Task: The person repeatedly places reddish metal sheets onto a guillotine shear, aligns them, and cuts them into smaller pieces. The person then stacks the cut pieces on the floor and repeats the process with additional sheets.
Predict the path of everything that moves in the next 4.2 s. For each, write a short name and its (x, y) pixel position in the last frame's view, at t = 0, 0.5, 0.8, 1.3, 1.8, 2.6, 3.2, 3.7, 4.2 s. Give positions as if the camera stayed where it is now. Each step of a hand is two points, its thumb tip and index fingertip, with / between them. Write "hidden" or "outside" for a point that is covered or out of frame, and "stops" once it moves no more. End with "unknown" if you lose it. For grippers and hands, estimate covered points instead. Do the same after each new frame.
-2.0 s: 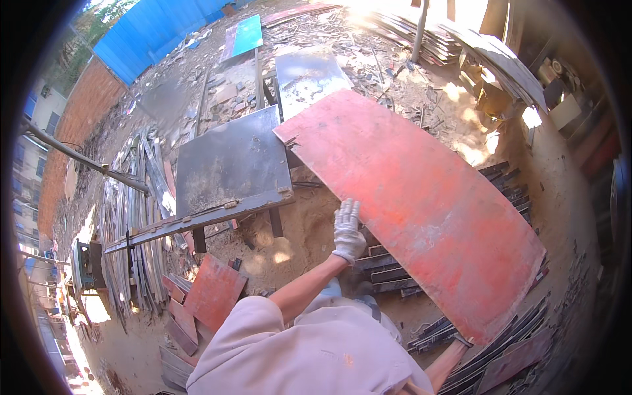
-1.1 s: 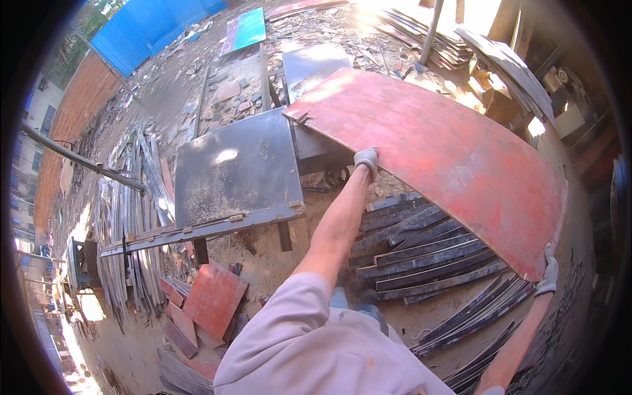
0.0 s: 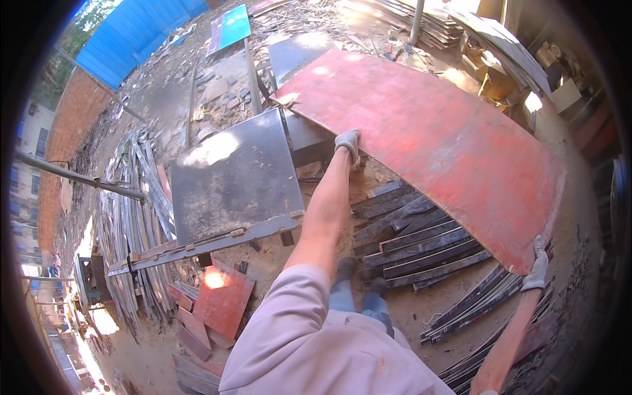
large long red sheet: (430, 143) (427, 161) (409, 177) (406, 202) (424, 292) (443, 378) (498, 391) (523, 320) (523, 320)
left hand: (347, 129)/(350, 135) (336, 136)/(339, 143) (317, 139)/(316, 144) (307, 142)/(311, 151) (377, 218)/(376, 219) (464, 370)/(462, 369) (534, 363)/(532, 363) (453, 357)/(455, 352) outside/(409, 393)
right hand: (536, 230)/(528, 226) (516, 262)/(512, 258) (489, 284)/(489, 279) (446, 320)/(447, 313) (431, 366)/(419, 369) outside outside outside outside

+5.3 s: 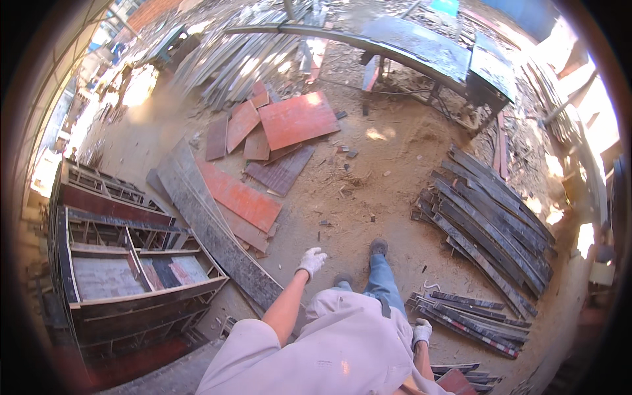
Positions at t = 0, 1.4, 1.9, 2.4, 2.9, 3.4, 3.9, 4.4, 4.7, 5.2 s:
black metal C-clamp: (287, 27) (287, 27) (287, 27) (283, 32) (283, 33) (283, 36) (281, 37) (284, 33) (291, 34) (301, 33)
pale wooden stop block: hidden (291, 22) (291, 22) (291, 21) (291, 24) (292, 23) (294, 23) (296, 22) (303, 21) (312, 22)
left hand: (325, 257)/(320, 250) (258, 111)/(256, 113) (268, 33)/(267, 31) (283, 29)/(282, 29) (283, 31)/(282, 31) (280, 33)/(284, 30) (281, 31)/(285, 29) (283, 31)/(287, 29) (290, 31)/(294, 28) (299, 32)/(304, 29)
right hand: (417, 327)/(417, 318) (344, 85)/(340, 84) (291, 42)/(294, 48) (271, 47)/(271, 51) (271, 47)/(271, 53) (272, 47)/(274, 52) (272, 42)/(272, 48) (273, 37)/(274, 45) (281, 40)/(280, 44) (292, 41)/(291, 45)

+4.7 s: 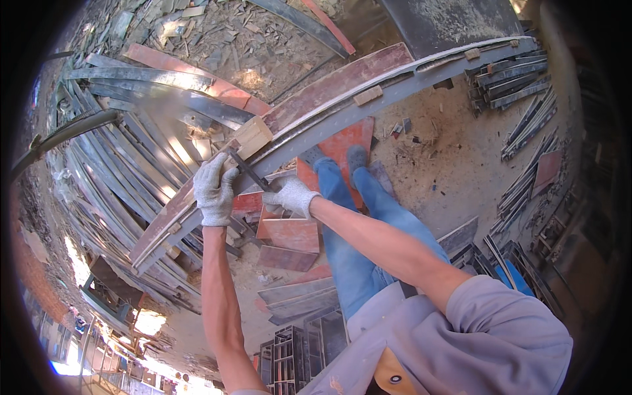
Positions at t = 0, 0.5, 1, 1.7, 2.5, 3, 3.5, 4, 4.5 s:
black metal C-clamp: (250, 171) (277, 149) (281, 148) (285, 146) (285, 147) (289, 151) stops
pale wooden stop block: (251, 137) (286, 115) (289, 114) (295, 113) (292, 111) (289, 115) stops
left hand: (235, 170)/(225, 155) (264, 149)/(254, 133) (265, 147)/(255, 131) (270, 144)/(261, 128) (271, 142)/(259, 130) (276, 143)/(266, 125) (275, 145)/(266, 128) stops
right hand: (262, 198)/(266, 199) (290, 177)/(293, 180) (297, 178)/(301, 177) (303, 190)/(312, 176) (318, 182)/(316, 178) (323, 185)/(315, 186) (321, 167)/(316, 187) (310, 181)/(312, 176) (316, 177)/(310, 185)

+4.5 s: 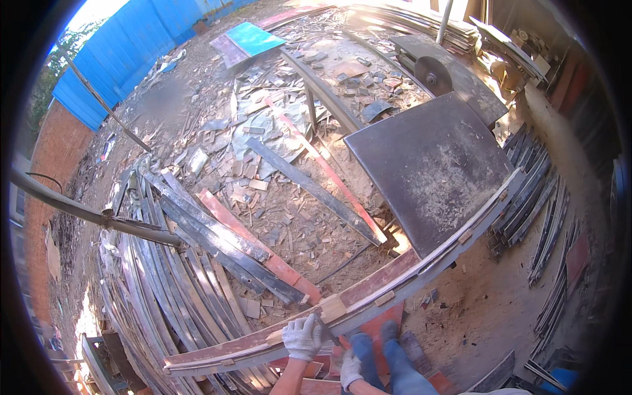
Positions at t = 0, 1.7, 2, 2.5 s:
small square orange-red sheet: (375, 331) (361, 325) (393, 365) outside
left hand: (319, 328)/(314, 316) (465, 354)/(453, 361) (457, 369)/(453, 369) outside
right hand: (349, 349)/(343, 355) (384, 292)/(387, 282) (423, 356)/(419, 352) (479, 390)/(490, 383)

